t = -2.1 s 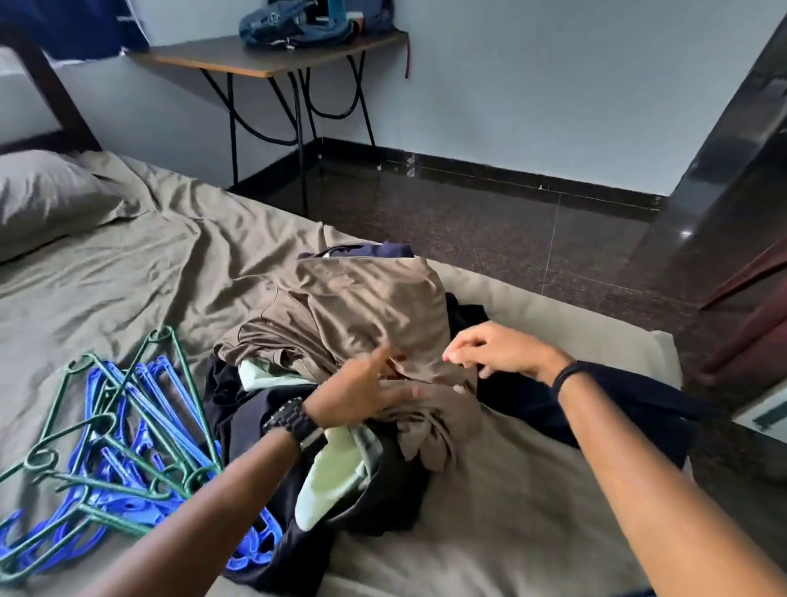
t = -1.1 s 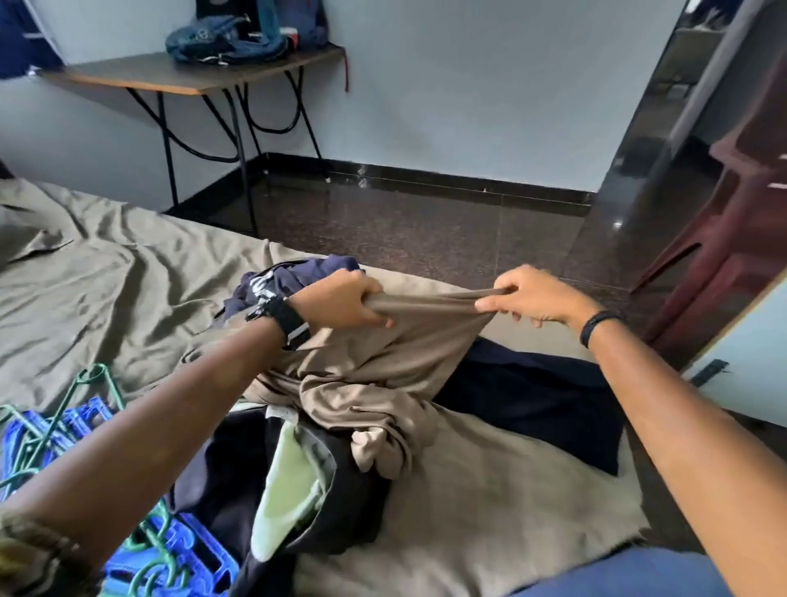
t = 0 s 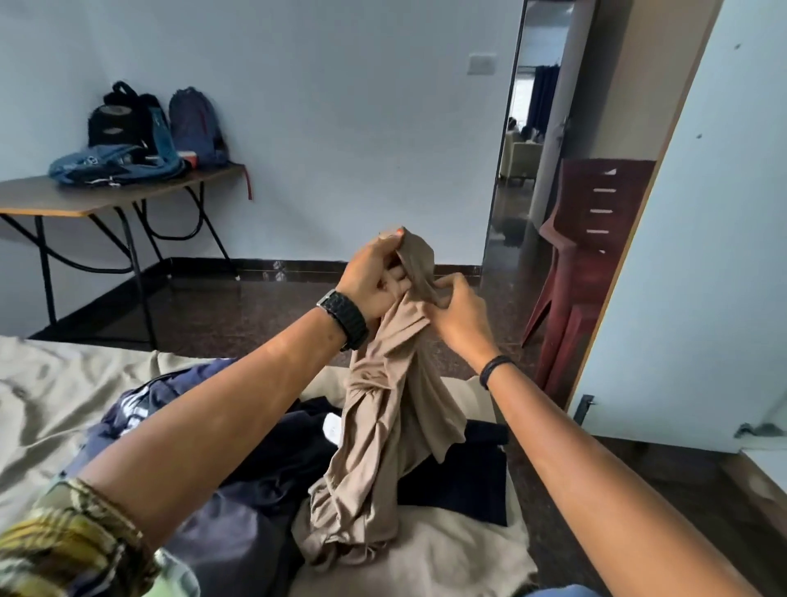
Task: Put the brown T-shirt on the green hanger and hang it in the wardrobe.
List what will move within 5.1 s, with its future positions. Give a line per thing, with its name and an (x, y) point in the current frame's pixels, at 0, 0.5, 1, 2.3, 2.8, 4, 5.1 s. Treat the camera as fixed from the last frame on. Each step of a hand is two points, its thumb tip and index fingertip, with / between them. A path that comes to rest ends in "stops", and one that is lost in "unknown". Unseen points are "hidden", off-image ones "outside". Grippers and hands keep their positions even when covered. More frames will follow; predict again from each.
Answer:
brown T-shirt with orange print: (387, 406) (410, 381) (377, 334) (433, 297) (418, 297) (424, 306) (430, 309)
left hand: (403, 240)/(406, 239) (430, 256)/(402, 215) (380, 183)/(367, 172) (410, 132)/(415, 80) (410, 72)/(396, 79) (432, 122)/(405, 122) (381, 70)/(332, 64)
right hand: (420, 303)/(432, 289) (432, 228)/(423, 234) (448, 190)/(452, 183) (440, 107)/(442, 114) (485, 202)/(496, 187) (501, 222)/(509, 206) (578, 93)/(558, 107)

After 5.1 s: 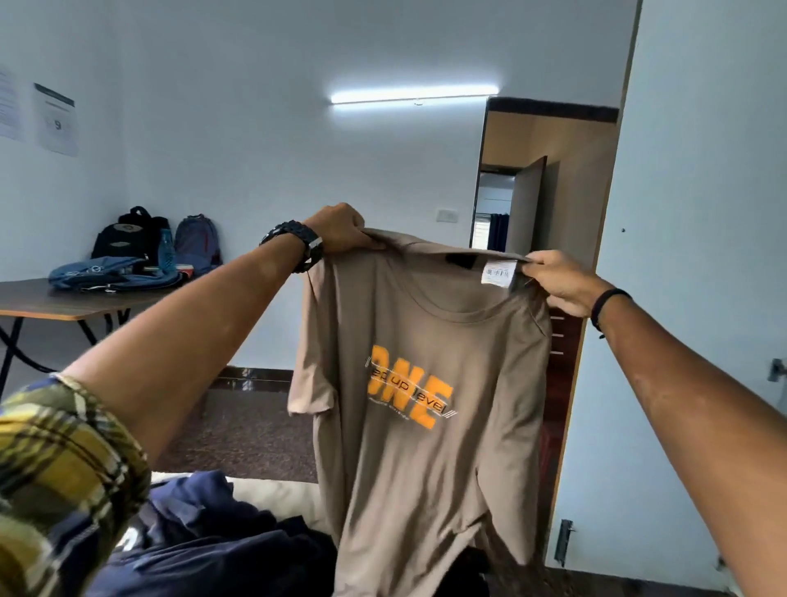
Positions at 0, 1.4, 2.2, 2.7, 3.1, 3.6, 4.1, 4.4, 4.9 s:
brown T-shirt with orange print: (418, 418) outside outside outside stops
green plastic hanger: hidden hidden hidden hidden outside outside outside outside (176, 522)
left hand: (383, 244)/(351, 240) (304, 482)/(294, 494) (305, 512)/(302, 506) (244, 526)/(251, 517) outside outside outside outside (124, 578)/(137, 575)
right hand: (515, 267)/(503, 274) (447, 519)/(430, 512) (408, 536)/(394, 531) (305, 519)/(290, 521) outside outside outside outside outside

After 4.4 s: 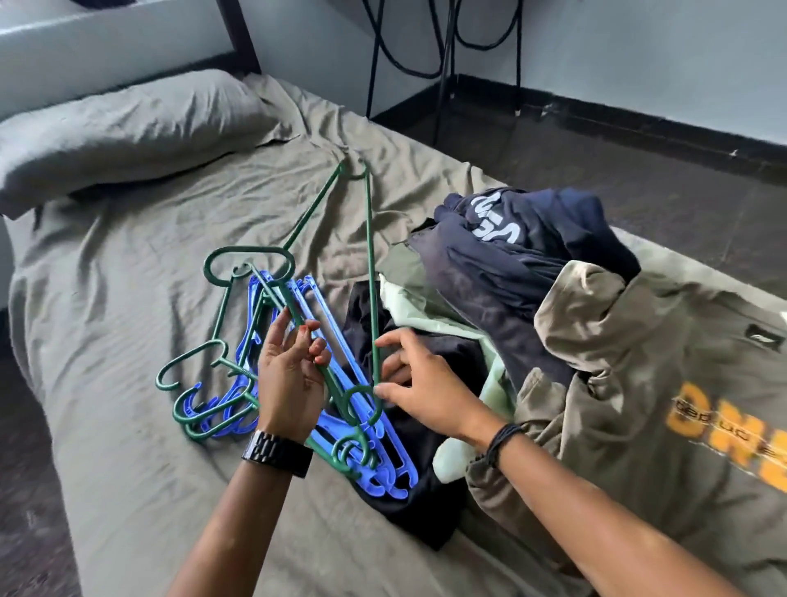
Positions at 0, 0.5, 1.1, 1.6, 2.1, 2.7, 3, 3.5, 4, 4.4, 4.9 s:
brown T-shirt with orange print: (676, 425) (676, 425) (676, 425) (676, 425) (667, 466) (660, 465) (695, 464) (707, 457) (718, 462) (705, 460) (682, 457)
green plastic hanger: (322, 283) (600, 236) outside outside outside outside outside outside outside outside outside
left hand: (309, 333)/(296, 310) (530, 269)/(544, 273) (769, 333)/(743, 354) (769, 319)/(727, 330) (723, 309)/(698, 293) (698, 283)/(693, 276) (759, 281)/(770, 273) (773, 271)/(786, 262) outside (784, 266)/(771, 268) (752, 253)/(762, 252)
right hand: (372, 386)/(373, 346) (554, 347)/(572, 341) outside outside outside outside outside outside outside outside (786, 374)/(751, 340)

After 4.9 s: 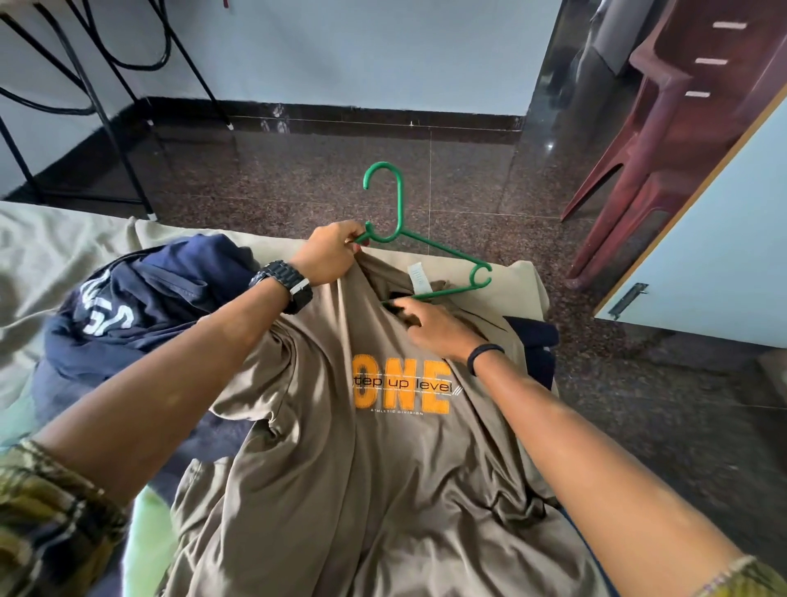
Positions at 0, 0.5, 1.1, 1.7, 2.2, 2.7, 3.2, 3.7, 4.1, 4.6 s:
brown T-shirt with orange print: (381, 431) (389, 434) (395, 422) (389, 421) (387, 422) (396, 427) (392, 431) (393, 417) (402, 406) (413, 386)
green plastic hanger: (384, 261) (387, 264) (379, 250) (381, 257) (389, 259) (398, 261) (388, 257) (394, 245) (406, 228) (425, 179)
left hand: (352, 246)/(363, 240) (368, 236)/(363, 250) (356, 220)/(347, 235) (357, 226)/(347, 240) (369, 228)/(359, 245) (374, 234)/(389, 233) (367, 226)/(385, 235) (373, 215)/(387, 221) (385, 201)/(400, 207) (384, 181)/(369, 173)
right hand: (414, 327)/(393, 307) (461, 328)/(468, 332) (505, 296)/(492, 293) (500, 290)/(491, 283) (489, 279)/(485, 272) (466, 261)/(461, 262) (488, 256)/(481, 259) (493, 235)/(488, 213) (472, 228)/(467, 228) (504, 171)/(504, 174)

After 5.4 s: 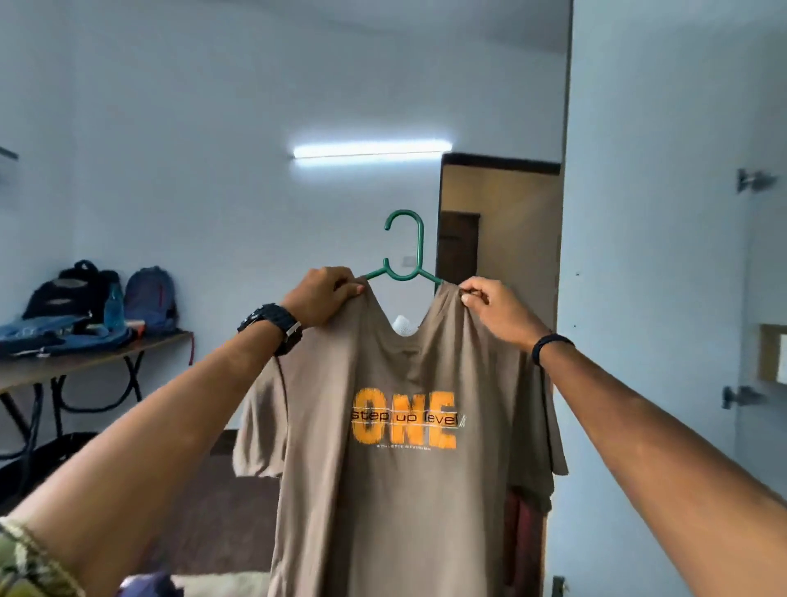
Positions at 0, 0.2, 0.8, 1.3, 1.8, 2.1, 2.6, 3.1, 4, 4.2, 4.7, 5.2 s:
brown T-shirt with orange print: (403, 455) (403, 431) (438, 414) (423, 408) (444, 397) (439, 398) (434, 400) (455, 400) (767, 383) outside outside outside
green plastic hanger: (402, 293) (396, 269) (412, 253) (410, 251) (443, 239) (441, 244) (436, 247) (446, 253) (733, 285) (775, 250) outside outside
left hand: (359, 284)/(350, 295) (349, 258)/(343, 270) (370, 247)/(367, 260) (367, 245)/(381, 246) (352, 267)/(349, 273) (387, 243)/(387, 259) (385, 237)/(380, 249) (400, 240)/(395, 256) (681, 275)/(678, 278) (717, 240)/(715, 247) outside outside
right hand: (463, 297)/(455, 297) (495, 293)/(489, 291) (478, 250)/(474, 251) (503, 250)/(506, 259) (511, 226)/(509, 236) (512, 240)/(513, 246) (558, 273)/(558, 273) (592, 277)/(587, 272) outside outside outside outside

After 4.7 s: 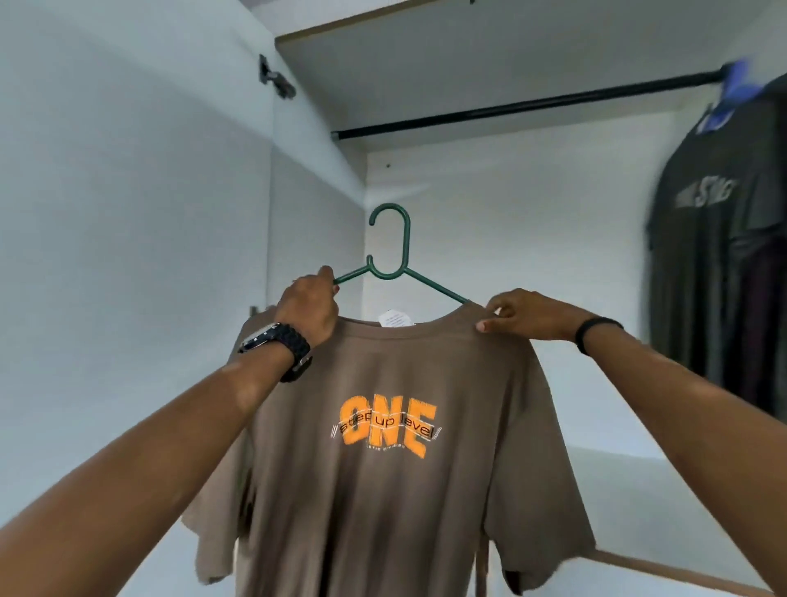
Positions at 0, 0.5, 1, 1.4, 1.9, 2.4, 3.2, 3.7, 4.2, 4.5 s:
brown T-shirt with orange print: (384, 462) (548, 346) (655, 277) (684, 231) (699, 228) (703, 256) (702, 302) hidden hidden hidden
green plastic hanger: (389, 293) (525, 233) (628, 180) (670, 130) (689, 136) (691, 146) hidden hidden hidden hidden
left hand: (324, 287)/(323, 289) (480, 234)/(477, 239) (595, 216)/(586, 204) (681, 224)/(680, 215) (692, 224)/(693, 216) (705, 221)/(707, 207) (605, 378)/(619, 359) outside unknown
right hand: (473, 322)/(482, 324) (624, 234)/(637, 248) (715, 138)/(717, 155) (747, 90)/(759, 90) (734, 103)/(751, 91) (765, 142)/(773, 130) (635, 380)/(629, 366) outside unknown

